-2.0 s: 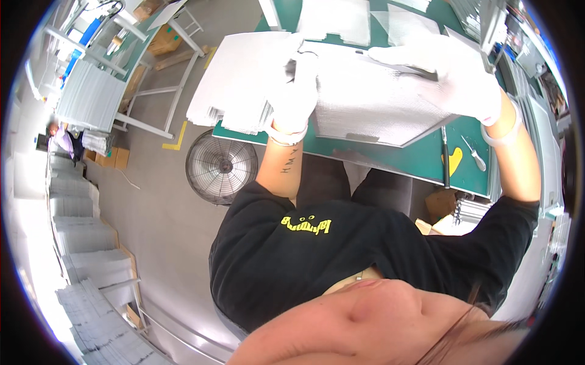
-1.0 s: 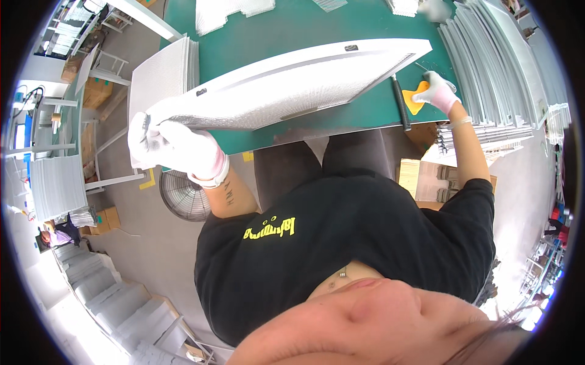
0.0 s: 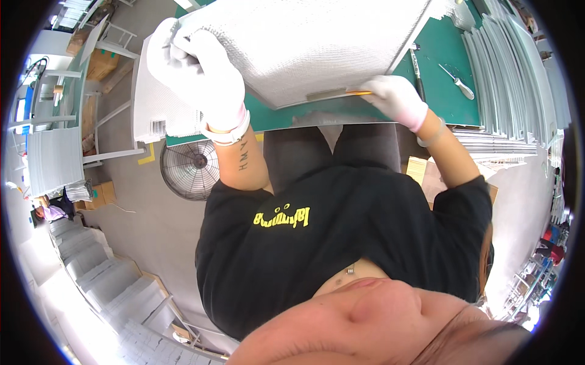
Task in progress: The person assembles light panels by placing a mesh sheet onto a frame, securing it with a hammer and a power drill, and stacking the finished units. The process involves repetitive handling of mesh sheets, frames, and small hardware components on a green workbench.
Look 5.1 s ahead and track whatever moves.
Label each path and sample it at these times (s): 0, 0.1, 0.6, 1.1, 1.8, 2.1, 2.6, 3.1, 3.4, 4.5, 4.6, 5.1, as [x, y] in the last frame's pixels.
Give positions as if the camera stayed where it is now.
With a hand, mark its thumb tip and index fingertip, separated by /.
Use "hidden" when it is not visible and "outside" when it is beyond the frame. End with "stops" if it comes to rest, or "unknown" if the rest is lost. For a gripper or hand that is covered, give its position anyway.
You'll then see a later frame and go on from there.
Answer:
metal-framed mesh panel: [315, 46] [314, 47] [296, 50] [291, 37] [292, 35] [293, 35] [296, 35] [295, 32] [291, 31] [337, 44] [335, 40] [301, 18]
yellow plastic scraper: [359, 92] [390, 87] [454, 97] stops
yellow-tipped hammer: [417, 73] [417, 73] [420, 74] [508, 81] [489, 64] [484, 66] [478, 68] [436, 79] [449, 82] [429, 69] [428, 68] [436, 77]
left hand: [192, 37]/[162, 27] [192, 43]/[161, 33] [367, 45]/[406, 26] [393, 41]/[388, 27] [392, 34]/[386, 18] [394, 31]/[388, 14] [397, 33]/[394, 21] [391, 27]/[390, 19] [387, 24]/[386, 18] [408, 6]/outside [403, 2]/outside outside
right hand: [369, 94]/[367, 90] [401, 90]/[401, 82] [419, 93]/[426, 73] [497, 120]/[497, 80] [487, 104]/[487, 71] [489, 104]/[488, 70] [473, 107]/[471, 72] [413, 105]/[428, 78] [423, 105]/[440, 79] [428, 88]/[427, 66] [428, 88]/[426, 65] [471, 12]/outside

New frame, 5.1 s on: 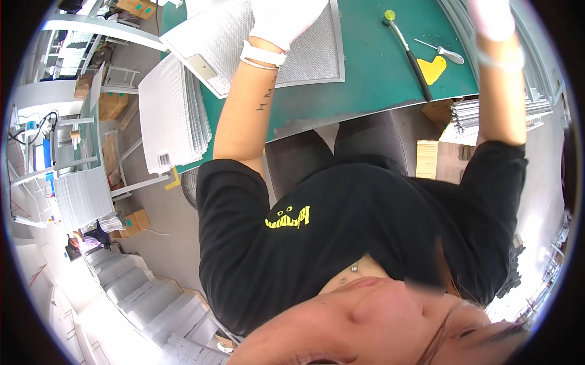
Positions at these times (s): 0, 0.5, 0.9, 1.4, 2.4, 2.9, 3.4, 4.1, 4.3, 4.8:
metal-framed mesh panel: [247, 41] [255, 67] [260, 69] [237, 84] [243, 72] [246, 66] [280, 98] [360, 131] [359, 132] [362, 136]
power drill with gray screw feeder: hidden outside outside outside [227, 0] outside outside [296, 31] [288, 34] [243, 62]
left hand: outside [339, 18]/[334, 29] [350, 21]/[344, 23] [352, 29]/[351, 28] [339, 23]/[330, 25] [343, 45]/[330, 53] [290, 180]/[289, 176] [332, 129]/[319, 124] [329, 132]/[317, 126] [315, 141]/[323, 123]

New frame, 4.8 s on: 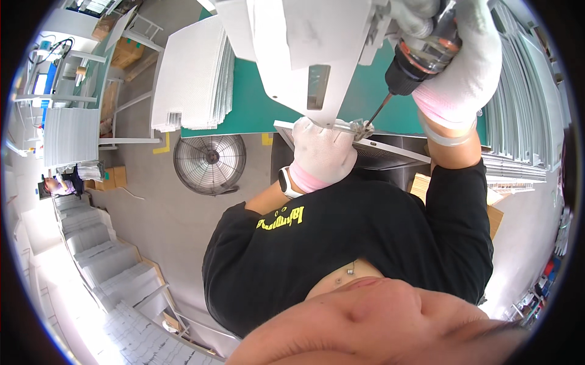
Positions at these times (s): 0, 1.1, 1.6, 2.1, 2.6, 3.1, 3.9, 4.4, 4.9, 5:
metal-framed mesh panel: [370, 153] [303, 111] [334, 79] [349, 84] [388, 132] [561, 137] hidden hidden hidden hidden
power drill with gray screw feeder: [361, 46] [403, 78] hidden hidden hidden hidden hidden hidden hidden hidden
left hand: [342, 144]/[354, 129] [366, 138]/[368, 121] [322, 14]/[308, 17] [342, 6]/[323, 5] [426, 122]/[436, 101] outside [245, 355]/outside [401, 137]/[419, 109] [370, 121]/[387, 90] [369, 121]/[385, 89]

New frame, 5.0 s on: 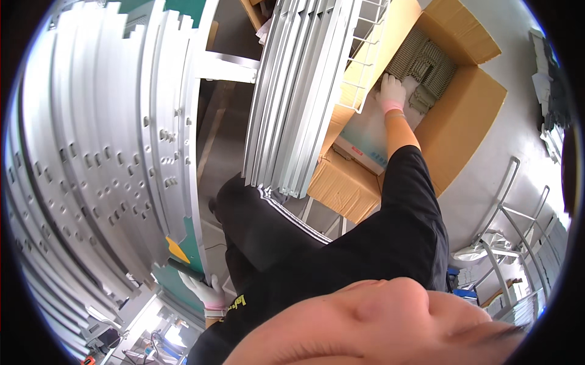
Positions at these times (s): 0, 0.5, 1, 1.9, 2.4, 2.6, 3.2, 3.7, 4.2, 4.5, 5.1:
bunch of gray plastic latches: [399, 68] [401, 69] [392, 78] [396, 78] [394, 85] [391, 88] [397, 96] [236, 272] [139, 175] [133, 186] [128, 213]
left hand: [214, 275]/[185, 267] [208, 280]/[180, 270] [207, 281]/[180, 273] [205, 280]/[182, 274] [210, 279]/[184, 270] [210, 275]/[185, 267] [212, 273]/[186, 263] [237, 301]/[218, 296] [105, 185]/[104, 175] [148, 282]/[140, 285] [200, 320]/[199, 324]
right hand: [384, 90]/[385, 76] [393, 82]/[401, 52] [385, 92]/[392, 59] [396, 90]/[394, 55] [395, 104]/[385, 73] [385, 109]/[380, 78] [387, 110]/[401, 85] [244, 301]/[228, 243] [153, 202]/[128, 185] [156, 201]/[130, 191] [183, 279]/[166, 269]

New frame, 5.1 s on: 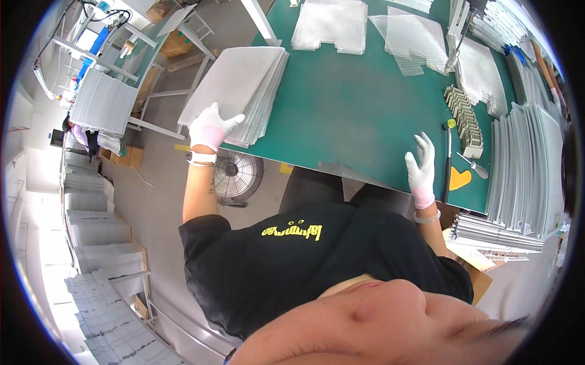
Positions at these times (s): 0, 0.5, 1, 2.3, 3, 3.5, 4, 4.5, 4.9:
notched mesh sheet: [235, 91] [236, 94] [267, 83] [350, 129] [357, 123] stops
notched mesh sheet: [330, 25] [330, 25] [330, 25] [329, 26] [356, 85] [351, 121] [351, 125] [352, 124] [357, 121]
notched mesh sheet: [411, 41] [411, 41] [411, 41] [411, 41] [411, 41] hidden hidden hidden [412, 55]
left hand: [243, 118]/[214, 106] [230, 133]/[207, 114] [258, 157]/[243, 128] [286, 12]/[288, 12] [306, 135]/[306, 115] [315, 165]/[298, 135] [318, 162]/[311, 138] [317, 164]/[310, 139] [321, 160]/[324, 135]
right hand: [408, 155]/[417, 136] [399, 160]/[401, 144] [408, 154]/[417, 138] [387, 137]/[381, 119] [401, 131]/[416, 103] [385, 165]/[402, 141] [383, 163]/[395, 142] [382, 165]/[392, 146] [402, 72]/[421, 63]

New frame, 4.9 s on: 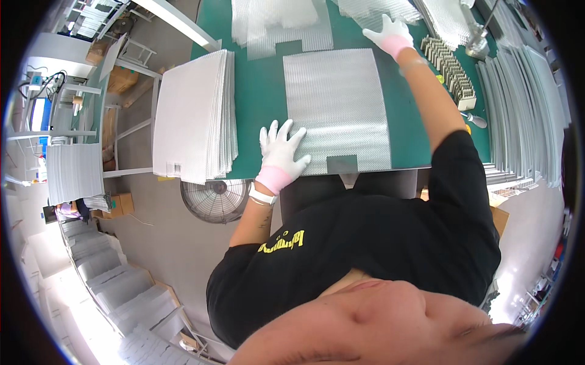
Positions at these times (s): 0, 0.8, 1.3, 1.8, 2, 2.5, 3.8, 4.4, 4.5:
notched mesh sheet: [375, 13] outside outside [373, 12] [347, 35] [338, 98] [335, 110] [330, 99] [330, 99]
notched mesh sheet: [288, 23] [283, 11] outside [260, 28] stops
left hand: [307, 157]/[302, 129] [301, 7]/[320, 13] outside [384, 50]/[380, 34] [336, 88]/[329, 65] [308, 149]/[284, 125] [309, 157]/[285, 135] [292, 139]/[272, 119] [284, 133]/[270, 112]
right hand: [368, 34]/[385, 19] outside outside [391, 72]/[422, 44] [408, 115]/[417, 92] [395, 141]/[404, 110] [380, 152]/[385, 133] outside outside

